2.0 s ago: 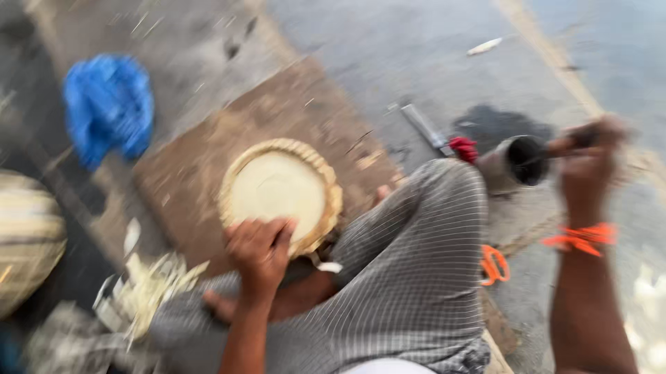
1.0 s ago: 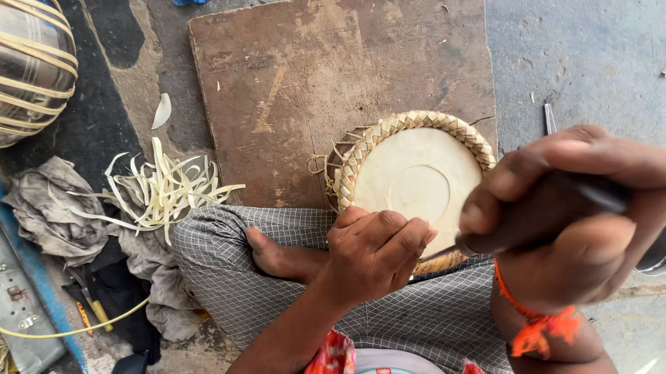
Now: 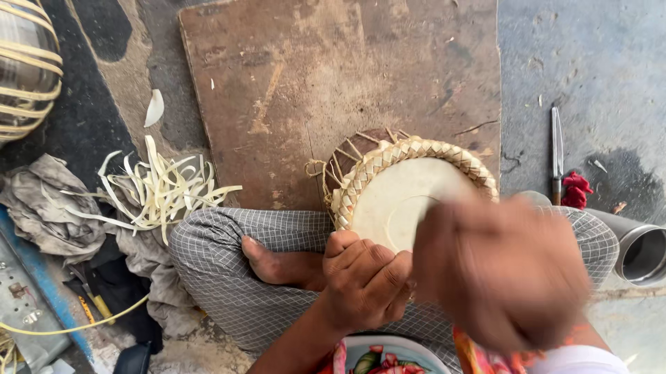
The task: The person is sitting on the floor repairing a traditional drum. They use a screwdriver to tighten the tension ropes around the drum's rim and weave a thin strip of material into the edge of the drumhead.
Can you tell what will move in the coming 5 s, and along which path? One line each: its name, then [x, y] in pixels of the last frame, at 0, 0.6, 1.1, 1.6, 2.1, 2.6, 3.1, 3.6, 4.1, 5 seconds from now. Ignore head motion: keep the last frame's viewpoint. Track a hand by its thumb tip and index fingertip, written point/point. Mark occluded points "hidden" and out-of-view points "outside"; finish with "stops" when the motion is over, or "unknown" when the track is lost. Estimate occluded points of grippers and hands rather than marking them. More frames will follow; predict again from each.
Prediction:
wooden-handled screwdriver: hidden [426, 250] [424, 227] [471, 230] [425, 211] [429, 200] [429, 200] [429, 200] [429, 200] [462, 274]
small drum with cream head and braided rim: [411, 208] [400, 212] [409, 197] [414, 186] [418, 200] stops
thin cream hide strip: [397, 281] [397, 281] [397, 281] [397, 281] [397, 281] [377, 297] [375, 300] [385, 307] [392, 307] [376, 291]
left hand: [415, 269]/[411, 256] [423, 254]/[413, 255] [415, 229]/[405, 235] [421, 239]/[413, 241] [418, 243]/[416, 242] [395, 288]/[391, 283] [387, 291]/[387, 295] [407, 337]/[411, 309] [412, 316]/[412, 301] [390, 279]/[387, 273]
right hand: [481, 240]/[476, 269] [446, 218]/[442, 238] [435, 185]/[422, 213] [622, 218]/[585, 226] [498, 178]/[471, 171] [375, 324]/[367, 323] [394, 327]/[385, 322] [410, 353]/[413, 342] [425, 343]/[435, 330] outside

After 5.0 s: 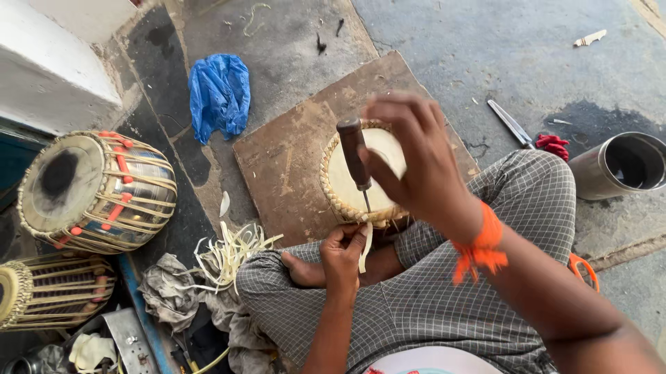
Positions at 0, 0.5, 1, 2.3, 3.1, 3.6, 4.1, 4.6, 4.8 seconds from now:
wooden-handled screwdriver: [358, 164] [362, 177] [365, 176] [354, 140] outside [398, 317] [404, 317] stops
small drum with cream head and braided rim: [370, 175] [370, 175] [370, 175] [375, 162] [372, 187] [359, 168] stops
thin cream hide strip: [365, 247] [366, 245] [365, 244] [372, 237] [378, 248] [374, 224] [375, 218] [386, 201] [406, 161]
left hand: [366, 229]/[365, 227] [368, 227]/[366, 224] [366, 227]/[363, 223] [380, 224]/[384, 206] [381, 242]/[383, 233] [371, 218]/[353, 194] [375, 216]/[358, 202] [373, 217]/[360, 204] [371, 220]/[360, 205]
right hand: [363, 151]/[372, 119] [324, 145]/[322, 139] [327, 143]/[325, 140] [336, 137]/[341, 96] outside [386, 302]/[375, 294] [371, 200]/[380, 195] [372, 204]/[378, 199] [389, 170]/[388, 168]

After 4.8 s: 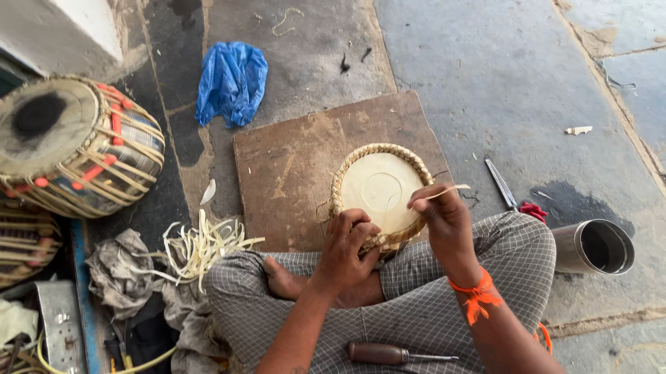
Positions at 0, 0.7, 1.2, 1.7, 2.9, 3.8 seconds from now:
wooden-handled screwdriver: [392, 354] [392, 354] [392, 354] [392, 354] [422, 262] [383, 163]
small drum with cream head and braided rim: [382, 195] [382, 195] [382, 195] [370, 197] [361, 199] [354, 187]
thin cream hide strip: [429, 197] [424, 238] [423, 218] [386, 236] [392, 218] [392, 218]
left hand: [379, 248]/[375, 230] [392, 253]/[377, 233] [390, 247]/[375, 234] [368, 248]/[354, 233] [377, 226]/[367, 224] [373, 221]/[367, 216]
right hand: [413, 202]/[413, 200] [397, 230]/[398, 223] [394, 230]/[398, 216] [383, 214]/[382, 214] [435, 281]/[401, 228] [379, 141]/[391, 126]

